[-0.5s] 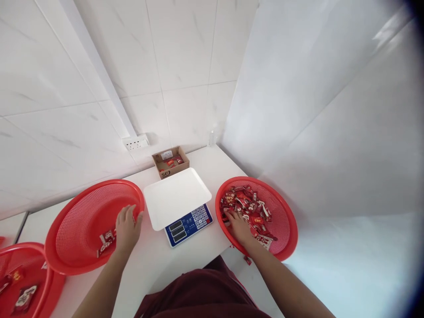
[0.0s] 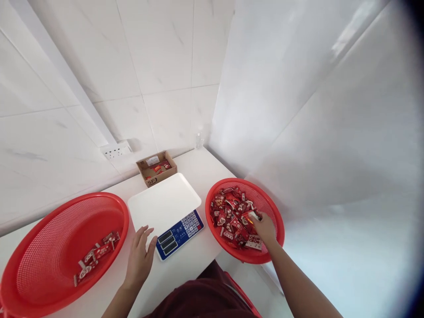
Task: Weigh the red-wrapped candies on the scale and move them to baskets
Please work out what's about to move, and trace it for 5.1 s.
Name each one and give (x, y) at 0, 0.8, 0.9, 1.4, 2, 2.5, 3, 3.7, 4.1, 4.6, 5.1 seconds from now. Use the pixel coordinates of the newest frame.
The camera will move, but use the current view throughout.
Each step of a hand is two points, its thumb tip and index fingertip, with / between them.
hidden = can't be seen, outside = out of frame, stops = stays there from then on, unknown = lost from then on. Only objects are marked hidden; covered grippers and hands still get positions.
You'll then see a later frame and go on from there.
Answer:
red and white wrapped candy: hidden hidden hidden hidden hidden (237, 222) (172, 229) (154, 208) stops
red candy packets: hidden hidden hidden hidden (243, 232) (244, 233) (197, 244) (183, 254) (167, 250) stops
red and yellow wrapped candy: (249, 218) (225, 224) (225, 224) (225, 224) (225, 224) (225, 224) (225, 224) (225, 224) (224, 226) (250, 209) (250, 209)
left hand: (155, 237)/(154, 230) (166, 238)/(167, 232) (167, 239)/(167, 233) (168, 240)/(169, 235) (169, 246)/(171, 240) (185, 247)/(187, 241) (173, 225)/(176, 223) (181, 251)/(181, 252) (166, 246)/(166, 246) stops
right hand: (249, 212)/(253, 211) (242, 221)/(243, 214) (240, 222)/(241, 217) unknown

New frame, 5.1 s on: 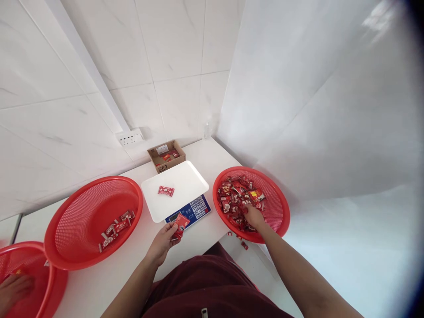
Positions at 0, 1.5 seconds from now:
right hand: (243, 215)/(240, 209) (242, 193)/(244, 188)

